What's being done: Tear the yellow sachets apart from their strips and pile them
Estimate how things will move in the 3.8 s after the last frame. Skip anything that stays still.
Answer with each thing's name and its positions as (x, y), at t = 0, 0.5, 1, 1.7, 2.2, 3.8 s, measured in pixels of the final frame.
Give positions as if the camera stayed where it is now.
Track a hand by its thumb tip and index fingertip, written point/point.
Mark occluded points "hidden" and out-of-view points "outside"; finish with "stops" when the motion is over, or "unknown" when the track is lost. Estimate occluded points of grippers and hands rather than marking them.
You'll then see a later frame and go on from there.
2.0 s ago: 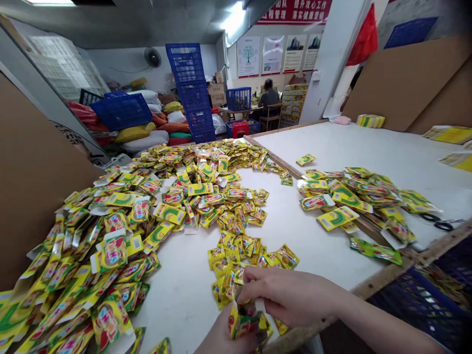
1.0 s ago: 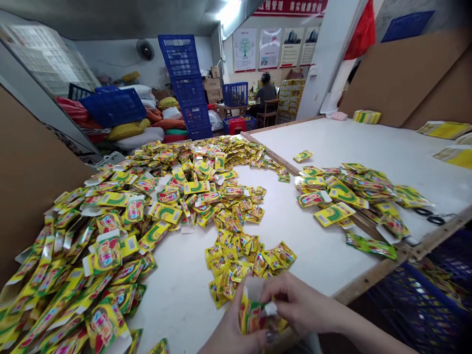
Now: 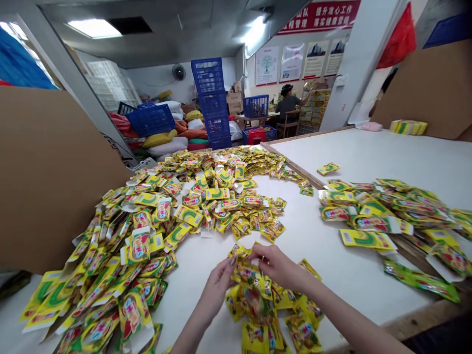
bunch of yellow and green sachets: (244, 262) (244, 292) (249, 307) (241, 299) (245, 302) (231, 310)
small yellow-green carton: hidden outside outside outside hidden (221, 337)
left hand: (233, 262)/(239, 257) (236, 279)/(231, 284) (242, 297)/(250, 300) outside/(181, 330) (229, 313)/(227, 279) outside/(252, 323)
right hand: (260, 260)/(250, 261) (269, 300)/(262, 289) (267, 299)/(260, 304) (237, 309)/(240, 309) (244, 307)/(245, 301) (252, 302)/(238, 312)

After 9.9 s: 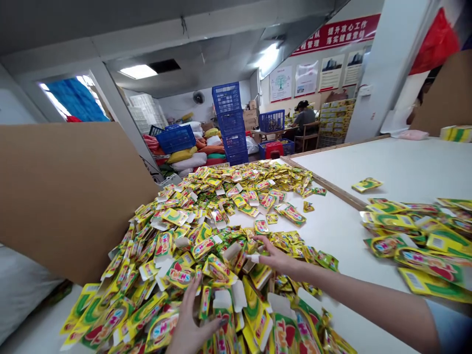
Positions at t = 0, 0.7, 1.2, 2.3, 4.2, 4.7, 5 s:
armful of open yellow cartons: (232, 295) (208, 267) (244, 338) (241, 353) stops
bunch of yellow and green sachets: hidden hidden hidden (279, 278) outside hidden hidden
small yellow-green carton: hidden hidden hidden hidden outside outside (404, 287)
left hand: (217, 313)/(201, 277) (185, 246)/(177, 226) unknown
right hand: (255, 258)/(252, 239) (212, 219)/(212, 195) (292, 336)/(274, 289) (294, 275)/(300, 283) outside outside (459, 312)/(436, 301)

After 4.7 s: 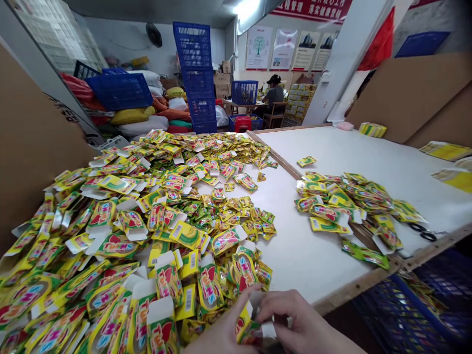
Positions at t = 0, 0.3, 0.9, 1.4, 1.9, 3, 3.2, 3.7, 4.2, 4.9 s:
small yellow-green carton: (249, 323) (306, 225) hidden hidden hidden hidden hidden hidden hidden hidden
bunch of yellow and green sachets: hidden hidden (267, 217) (240, 260) (247, 271) (286, 254) (249, 254) (242, 268) (242, 287) hidden
small yellow-green carton: hidden hidden hidden hidden hidden hidden (238, 298) (239, 300) (235, 314) (233, 322)
left hand: outside/(264, 290) (250, 302)/(247, 268) (227, 278)/(231, 267) (235, 259)/(244, 260) (238, 275)/(240, 271) unknown
right hand: (275, 327)/(255, 333) (328, 235)/(319, 231) (278, 224)/(270, 215) (265, 263)/(246, 252) (246, 281)/(240, 268) (283, 256)/(284, 255) (255, 261)/(257, 256) (254, 273)/(248, 270) (257, 290)/(243, 290) (261, 306)/(242, 323)

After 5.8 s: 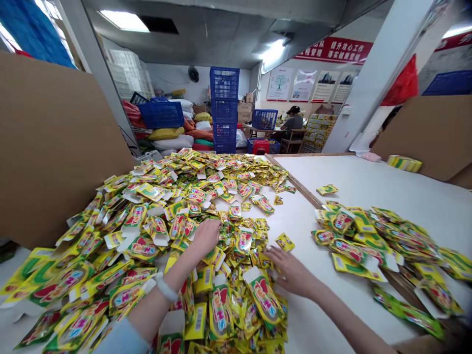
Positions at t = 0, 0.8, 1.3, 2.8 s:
bunch of yellow and green sachets: hidden (283, 270) (294, 285) (266, 324)
small yellow-green carton: (263, 296) (263, 296) (263, 296) (248, 301)
left hand: (221, 232)/(223, 230) (223, 268)/(223, 268) (242, 294)/(241, 293) (253, 290)/(259, 283)
right hand: (285, 271)/(266, 251) (289, 275)/(282, 268) (299, 293)/(293, 284) (271, 333)/(261, 328)

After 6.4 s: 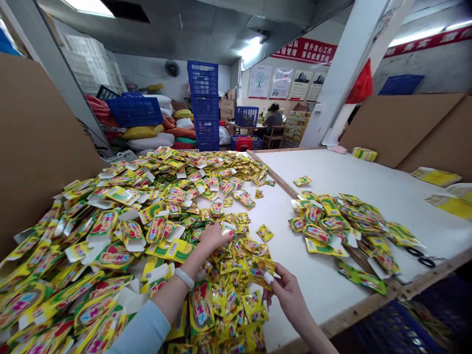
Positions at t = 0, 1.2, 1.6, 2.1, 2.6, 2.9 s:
small yellow-green carton: (227, 232) (226, 318) (283, 251) hidden hidden hidden
bunch of yellow and green sachets: (263, 269) (229, 295) hidden hidden hidden hidden
bunch of yellow and green sachets: hidden hidden hidden hidden (219, 255) (224, 268)
left hand: (230, 226)/(227, 221) (241, 349)/(241, 322) (233, 268)/(236, 252) (205, 227)/(202, 223) (207, 248)/(216, 247) (219, 276)/(228, 265)
right hand: (265, 272)/(262, 268) (253, 296)/(236, 308) (308, 250)/(300, 247) (273, 230)/(275, 225) (227, 251)/(236, 251) (228, 277)/(224, 262)

